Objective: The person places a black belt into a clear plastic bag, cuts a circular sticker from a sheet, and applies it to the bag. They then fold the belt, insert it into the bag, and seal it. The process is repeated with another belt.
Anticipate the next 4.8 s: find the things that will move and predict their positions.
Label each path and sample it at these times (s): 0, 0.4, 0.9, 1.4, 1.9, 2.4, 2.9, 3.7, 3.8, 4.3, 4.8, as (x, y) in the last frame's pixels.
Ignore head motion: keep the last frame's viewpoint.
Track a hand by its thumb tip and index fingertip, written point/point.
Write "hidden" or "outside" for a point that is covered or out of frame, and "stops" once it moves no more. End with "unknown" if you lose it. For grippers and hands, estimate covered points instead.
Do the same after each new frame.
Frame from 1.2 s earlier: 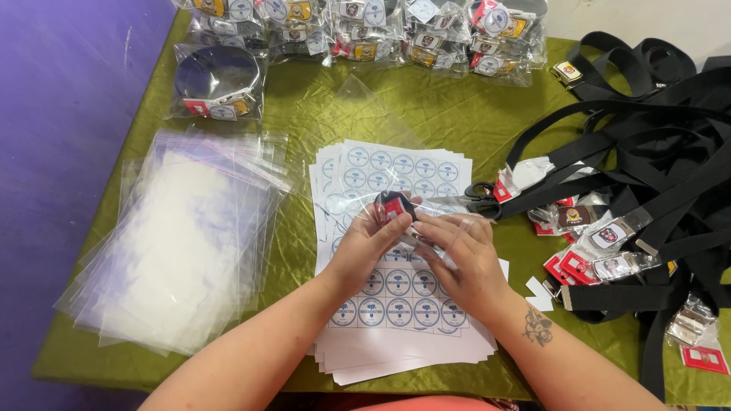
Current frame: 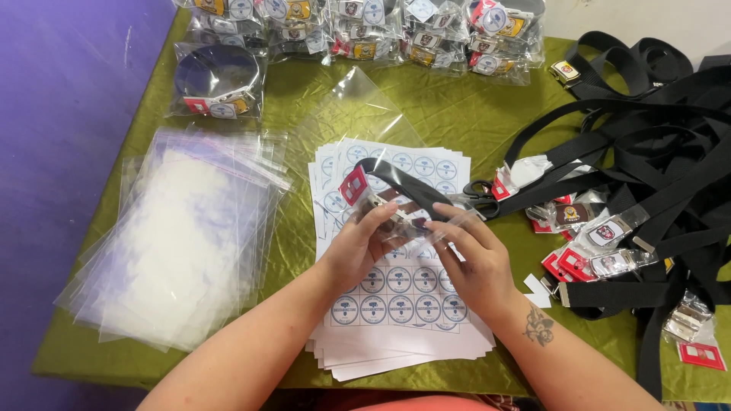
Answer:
coiled black belt with red tag: (396, 198) (399, 194) (407, 186) (399, 185) (408, 187) (402, 195) (408, 198) (384, 238) (384, 239) (381, 251) (385, 269)
clear plastic bag: (371, 154) (389, 187) (402, 177) (408, 190) (415, 201) (412, 204) (417, 212) (406, 244) (406, 245) (411, 260) (415, 268)
left hand: (397, 201)/(399, 202) (408, 217)/(407, 228) (423, 253)/(442, 201) (438, 255)/(455, 219) (415, 238)/(375, 171) (369, 188)/(365, 164) (391, 205)/(380, 170) (364, 201)/(372, 179) (371, 209)/(374, 184) (421, 203)/(414, 199) (434, 215)/(430, 224)
right hand: (432, 234)/(425, 223) (434, 223)/(430, 210) (432, 232)/(426, 220) (423, 234)/(420, 224) (431, 222)/(426, 210) (416, 240)/(418, 220) (412, 247)/(415, 232) (402, 280)/(402, 259) (402, 283)/(400, 261) stops

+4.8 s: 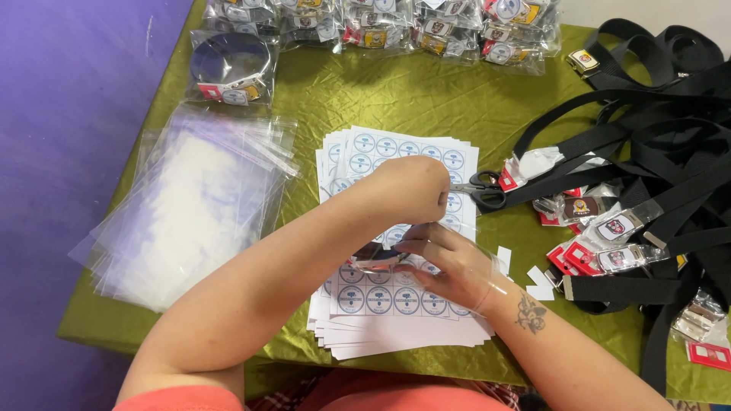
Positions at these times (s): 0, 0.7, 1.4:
coiled black belt with red tag: (383, 250) (395, 218) (393, 160)
clear plastic bag: (413, 251) (421, 228) (408, 170)
left hand: (435, 200)/(430, 209) (460, 161)/(463, 145) (329, 169)/(333, 153)
right hand: (401, 266)/(398, 247) (409, 244)/(409, 229) (409, 192)/(411, 171)

